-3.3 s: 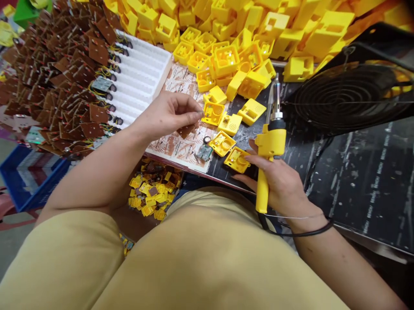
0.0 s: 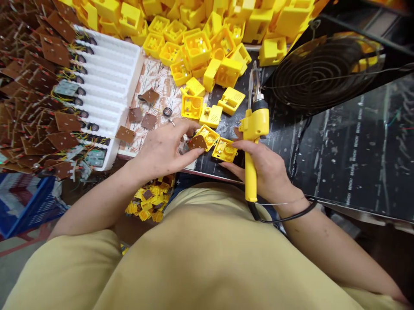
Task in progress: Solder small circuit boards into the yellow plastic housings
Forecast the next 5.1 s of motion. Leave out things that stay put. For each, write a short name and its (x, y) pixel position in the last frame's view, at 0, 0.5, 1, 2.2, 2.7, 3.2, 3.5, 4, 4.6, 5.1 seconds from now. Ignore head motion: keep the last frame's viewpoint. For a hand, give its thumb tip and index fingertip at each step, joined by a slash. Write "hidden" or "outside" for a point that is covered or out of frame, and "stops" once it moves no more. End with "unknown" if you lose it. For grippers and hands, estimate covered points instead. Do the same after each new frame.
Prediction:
yellow soldering gun: (256, 125) (256, 126) (244, 112) hidden hidden (296, 180) (308, 172) (304, 138) (299, 97) (258, 125)
yellow plastic housing: (225, 151) (227, 150) (221, 152) (227, 150) (228, 150) (228, 151) (228, 150) (227, 150) (169, 197) hidden
yellow plastic housing: (191, 107) (191, 107) (191, 107) (191, 107) (191, 107) (191, 107) (191, 107) (191, 107) (191, 107) (206, 154)
yellow plastic housing: (211, 116) (211, 116) (211, 116) (211, 116) (211, 116) (211, 116) (211, 116) (211, 116) (211, 116) (233, 155)
small brown circuit board: (197, 143) hidden hidden hidden hidden hidden hidden (202, 153) hidden hidden
left hand: (200, 150)/(201, 133) (201, 141)/(204, 133) (202, 146)/(206, 135) (215, 149)/(209, 155) (213, 148)/(208, 155) (212, 149)/(208, 154) (213, 148)/(208, 154) (214, 143)/(211, 141) (172, 183)/(180, 171) (202, 158)/(212, 143)
right hand: (223, 162)/(230, 146) (226, 163)/(233, 147) (222, 144)/(216, 139) unknown

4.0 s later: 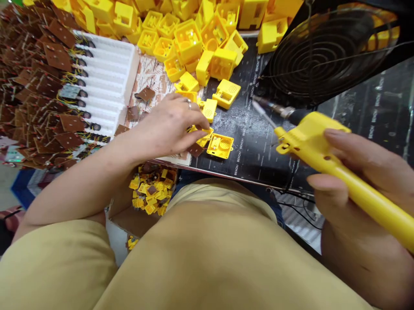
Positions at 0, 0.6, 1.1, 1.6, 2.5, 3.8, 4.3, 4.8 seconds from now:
yellow soldering gun: (295, 131) (289, 86) (249, 119) (272, 105) (244, 118) (261, 118) (256, 141) (252, 161)
yellow plastic housing: (220, 146) (163, 192) hidden hidden hidden hidden hidden hidden
yellow plastic housing: (188, 96) (188, 96) (200, 150) (206, 147) (218, 145) (227, 145) stops
yellow plastic housing: (208, 109) (208, 109) (228, 151) (240, 136) (238, 151) (248, 149) stops
yellow plastic housing: (226, 93) (226, 93) (226, 93) (229, 94) (199, 146) (205, 143) stops
left hand: (205, 139)/(204, 137) (167, 179)/(175, 167) (196, 154)/(207, 139) (226, 103)/(236, 84) (203, 159)/(208, 133) (190, 143)/(191, 145) (196, 136)/(195, 139) (194, 137)/(194, 138)

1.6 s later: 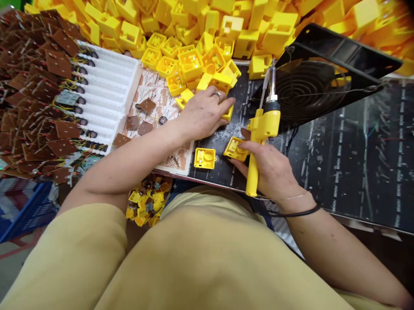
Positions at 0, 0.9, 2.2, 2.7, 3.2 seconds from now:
yellow soldering gun: (265, 125) (241, 134) (258, 137) (254, 157) (250, 174)
yellow plastic housing: (205, 158) (217, 157) (225, 158) stops
yellow plastic housing: (236, 149) (235, 163) (244, 162) stops
yellow plastic housing: (226, 111) (198, 157) (204, 154) stops
left hand: (224, 119)/(233, 103) (202, 169)/(207, 145) (191, 154)/(191, 156) (196, 147)/(194, 150) (194, 148)/(194, 149)
right hand: (233, 163)/(238, 149) (220, 168)/(216, 154) (225, 171)/(225, 166) unknown

